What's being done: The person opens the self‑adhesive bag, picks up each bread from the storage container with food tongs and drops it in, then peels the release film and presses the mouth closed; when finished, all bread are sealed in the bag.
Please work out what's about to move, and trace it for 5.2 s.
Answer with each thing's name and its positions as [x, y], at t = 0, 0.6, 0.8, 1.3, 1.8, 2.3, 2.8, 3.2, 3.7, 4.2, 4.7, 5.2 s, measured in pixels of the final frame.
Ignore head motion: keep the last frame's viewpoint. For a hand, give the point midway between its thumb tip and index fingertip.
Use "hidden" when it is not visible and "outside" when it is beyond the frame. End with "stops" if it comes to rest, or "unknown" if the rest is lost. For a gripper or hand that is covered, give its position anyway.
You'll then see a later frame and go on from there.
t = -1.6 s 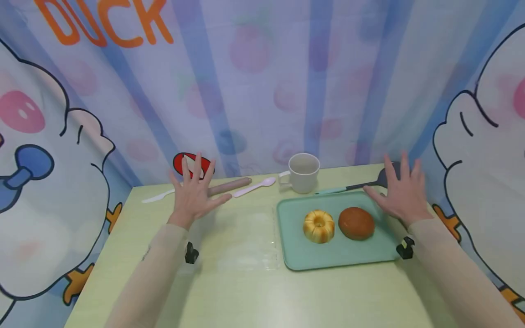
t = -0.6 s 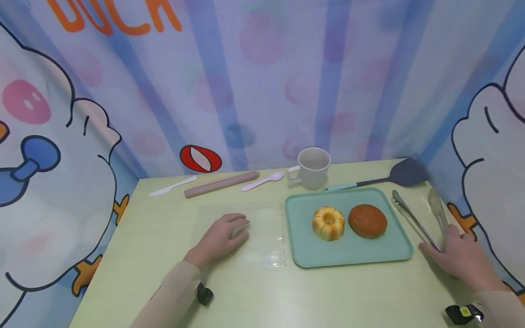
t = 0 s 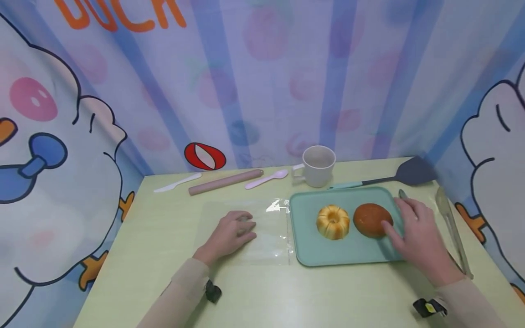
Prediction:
left hand: [256, 224] [256, 225] [256, 225] [258, 225] [254, 222] [250, 217] stops
right hand: [379, 207] [288, 229] [281, 228] [280, 232] [279, 232] [278, 233] [277, 232] [277, 231] [277, 231] [277, 231] [277, 231] [284, 224]

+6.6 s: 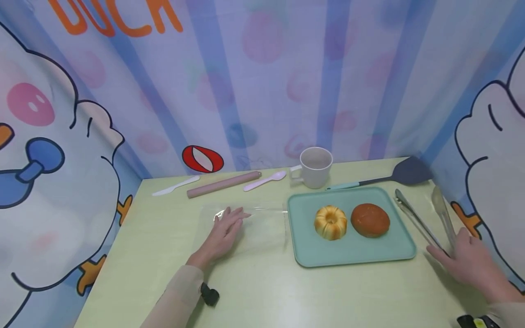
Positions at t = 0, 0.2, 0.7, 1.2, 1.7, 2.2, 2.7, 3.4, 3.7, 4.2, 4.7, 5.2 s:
metal food tongs: [433, 225] [434, 225] [433, 225] [436, 222] [436, 216] [416, 226] [408, 232] [405, 232] [404, 232] [406, 230] [395, 216] [360, 213]
round brown bun: [370, 220] [370, 220] [370, 220] [370, 220] [370, 220] [370, 220] [370, 220] [370, 221] [370, 220] [372, 217] [360, 201] [325, 203]
right hand: [429, 234] [430, 239] [430, 242] [440, 235] [437, 221] [413, 226] [406, 232] [403, 231] [403, 231] [406, 229] [396, 217] [363, 214]

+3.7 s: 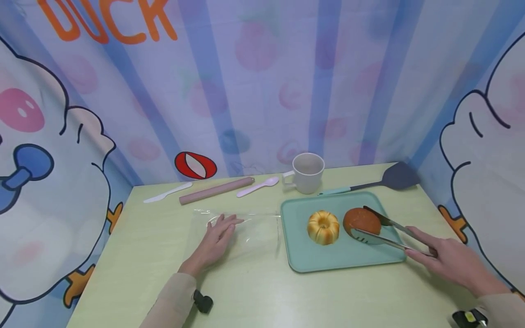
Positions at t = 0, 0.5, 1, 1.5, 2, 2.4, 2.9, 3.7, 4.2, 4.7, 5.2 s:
metal food tongs: [395, 235] [396, 233] [385, 219] [352, 217] [325, 220] [313, 221] [304, 225] [287, 225] [281, 228] [274, 228] [269, 229]
round brown bun: [362, 224] [364, 220] [352, 205] [318, 207] [293, 216] [281, 220] [273, 228] [258, 230] [253, 232] [247, 231] [246, 232]
right hand: [394, 234] [396, 232] [386, 220] [355, 218] [330, 218] [318, 219] [307, 221] [291, 221] [285, 221] [277, 223] [272, 225]

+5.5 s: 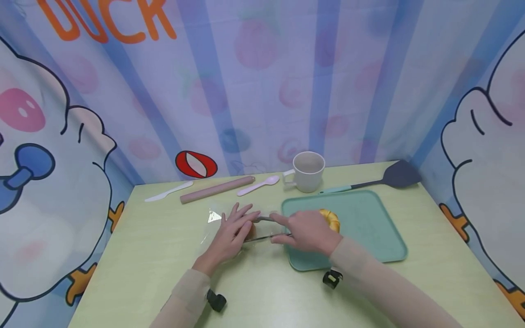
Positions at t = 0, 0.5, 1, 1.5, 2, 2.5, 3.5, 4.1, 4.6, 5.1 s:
metal food tongs: [266, 229] [274, 227] [292, 225] [319, 219] [344, 224] [357, 228] [361, 233] [356, 229] [335, 219] [319, 221]
round brown bun: [244, 231] [242, 234] [234, 236] stops
yellow fluted ring bread: [330, 220] [330, 220] [330, 220] [330, 220] [330, 220] [330, 220] [324, 226] [320, 222] [298, 213] [282, 217]
left hand: [256, 214] [249, 212] [239, 210] stops
right hand: [270, 224] [278, 222] [293, 220] [320, 217] [345, 221] [356, 225] [360, 230] [356, 226] [336, 217] [322, 218]

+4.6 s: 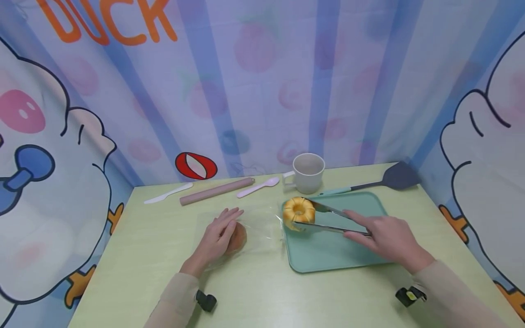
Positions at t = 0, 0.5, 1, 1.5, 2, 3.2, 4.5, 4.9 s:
metal food tongs: [336, 220] [319, 222] [309, 227] [299, 228] [297, 231] [314, 227] [391, 208] [412, 215]
yellow fluted ring bread: [299, 214] [282, 218] [272, 228] [267, 229] [265, 232] [261, 235] stops
right hand: [337, 219] [322, 220] [310, 224] [301, 224] [299, 226] [313, 222] [392, 215] [412, 222]

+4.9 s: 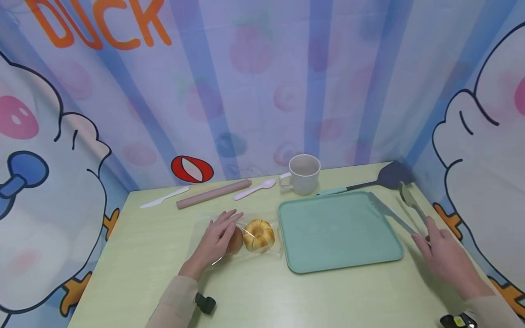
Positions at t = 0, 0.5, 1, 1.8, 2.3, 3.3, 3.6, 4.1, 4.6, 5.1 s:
clear plastic self-adhesive bag: [239, 235] [239, 235] [239, 235] [239, 236] [239, 238] [241, 240] [241, 239] [243, 239] [246, 240] [255, 244]
metal food tongs: [407, 213] [414, 219] [413, 220] [418, 229] stops
round brown bun: [231, 240] [231, 240] [231, 240] [231, 240] [231, 240] [231, 240] [231, 240] [233, 242] [238, 251] [251, 251]
yellow fluted ring bread: [258, 236] [258, 236] [258, 236] [258, 236] [258, 236] [258, 236] [258, 236] [260, 234] [261, 226] [261, 218]
right hand: [407, 220] [413, 226] [409, 230] [361, 219] [309, 234] [270, 251] [269, 253] [272, 243] [277, 230] [284, 213]

